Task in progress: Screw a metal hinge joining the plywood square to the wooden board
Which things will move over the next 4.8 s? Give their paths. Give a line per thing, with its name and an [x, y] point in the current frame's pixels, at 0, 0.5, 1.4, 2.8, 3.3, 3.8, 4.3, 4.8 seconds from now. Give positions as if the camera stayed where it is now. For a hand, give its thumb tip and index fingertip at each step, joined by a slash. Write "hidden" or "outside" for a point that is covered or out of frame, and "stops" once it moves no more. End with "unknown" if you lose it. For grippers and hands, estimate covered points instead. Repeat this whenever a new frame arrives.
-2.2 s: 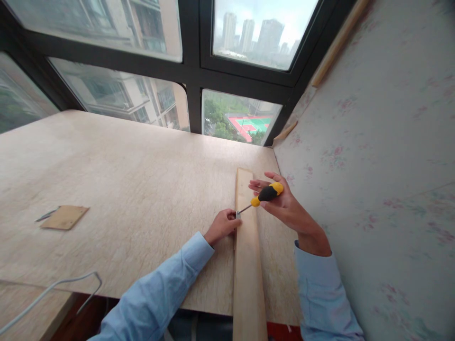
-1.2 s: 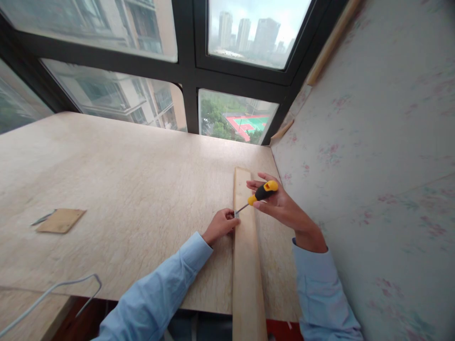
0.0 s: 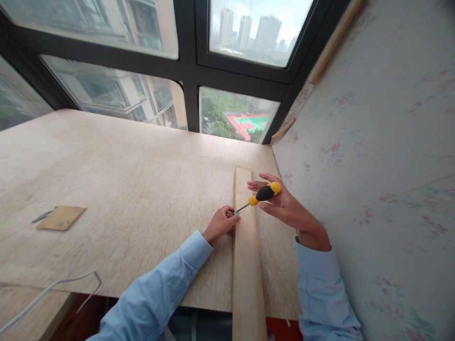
yellow and black screwdriver: [262, 196] [260, 192] [258, 193] [260, 194] [259, 192] [261, 196] [262, 194] [278, 191]
right hand: [260, 205]/[258, 177] [254, 200]/[266, 165] [254, 200]/[258, 185] [251, 198]/[263, 184] [253, 198]/[260, 186] [260, 203]/[261, 178] [261, 201]/[265, 173] [274, 180]/[285, 176]

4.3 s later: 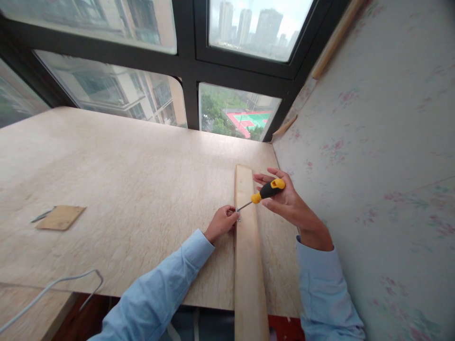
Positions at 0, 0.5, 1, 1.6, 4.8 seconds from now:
yellow and black screwdriver: [264, 193] [280, 189] [274, 212] [273, 213] [270, 211]
right hand: [264, 200]/[267, 171] [277, 179]/[287, 175] [262, 196]/[271, 198] [261, 200]/[271, 198] [120, 193]/[111, 194]

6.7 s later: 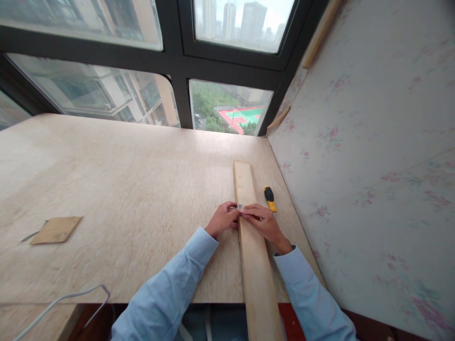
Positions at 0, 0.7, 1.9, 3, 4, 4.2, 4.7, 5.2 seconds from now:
yellow and black screwdriver: [272, 204] [272, 204] [282, 198] [281, 198] [270, 197] [266, 192] stops
right hand: [245, 215]/[240, 213] [242, 216]/[242, 214] [284, 196]/[274, 194] [275, 203]/[276, 193] [259, 205]/[268, 192] [257, 199]/[264, 180] [256, 200]/[270, 178] [256, 201]/[268, 192]

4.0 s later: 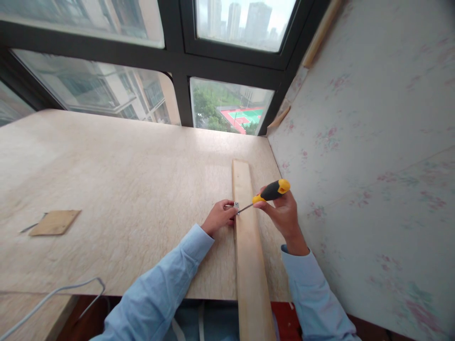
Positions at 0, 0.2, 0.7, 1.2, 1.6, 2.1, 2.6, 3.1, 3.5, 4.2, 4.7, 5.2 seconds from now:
right hand: [254, 203]/[264, 190] [252, 197]/[260, 178] [251, 198]/[266, 176] [251, 199]/[264, 190] [252, 203]/[260, 191] [253, 203]/[259, 188] [247, 200]/[264, 195] [250, 202]/[262, 190] [253, 204]/[262, 188] [250, 202]/[259, 191] [256, 206]/[259, 190] [253, 201]/[261, 185]

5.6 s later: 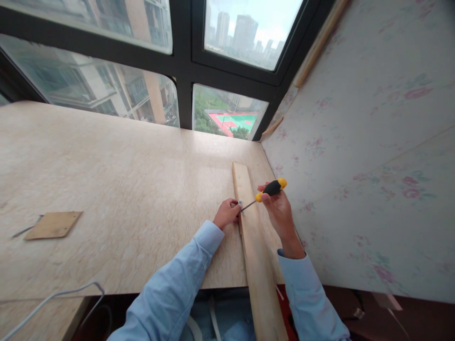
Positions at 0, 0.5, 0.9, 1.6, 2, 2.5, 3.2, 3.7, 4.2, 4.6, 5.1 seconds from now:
yellow and black screwdriver: [266, 192] [267, 193] [266, 193] [268, 194] [267, 195] [268, 194] [268, 195] [280, 191] [276, 207] stops
right hand: [260, 195]/[265, 186] [260, 196]/[265, 184] [256, 195]/[265, 186] [261, 197]/[269, 181] [260, 196]/[269, 183] [260, 196]/[270, 190] [263, 199]/[269, 184] [271, 190]/[280, 191] [270, 202]/[274, 205] [271, 204]/[274, 205] [267, 214]/[274, 203]

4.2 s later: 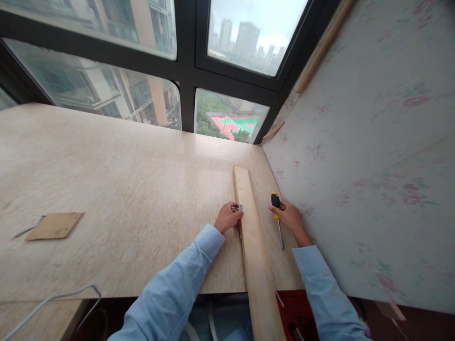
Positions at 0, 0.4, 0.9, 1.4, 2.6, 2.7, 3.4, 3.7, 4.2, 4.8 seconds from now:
plywood square: [55, 225] [55, 225] [55, 225] [55, 225] [55, 225] [55, 225] [55, 225] [55, 225] [59, 229] [138, 209]
left hand: [243, 213]/[241, 208] [243, 213]/[242, 208] [246, 211]/[240, 208] [240, 210]/[239, 208] [234, 202]/[234, 201] [231, 201]/[231, 201] [131, 214]/[133, 210] [67, 233]/[43, 228] [72, 236]/[35, 235] [125, 218]/[140, 217]
right hand: [270, 206]/[275, 209] [272, 208]/[275, 209] [268, 218]/[275, 207] [239, 248]/[249, 221] [236, 216]/[233, 204] [237, 216]/[234, 204] [242, 217]/[239, 206] stops

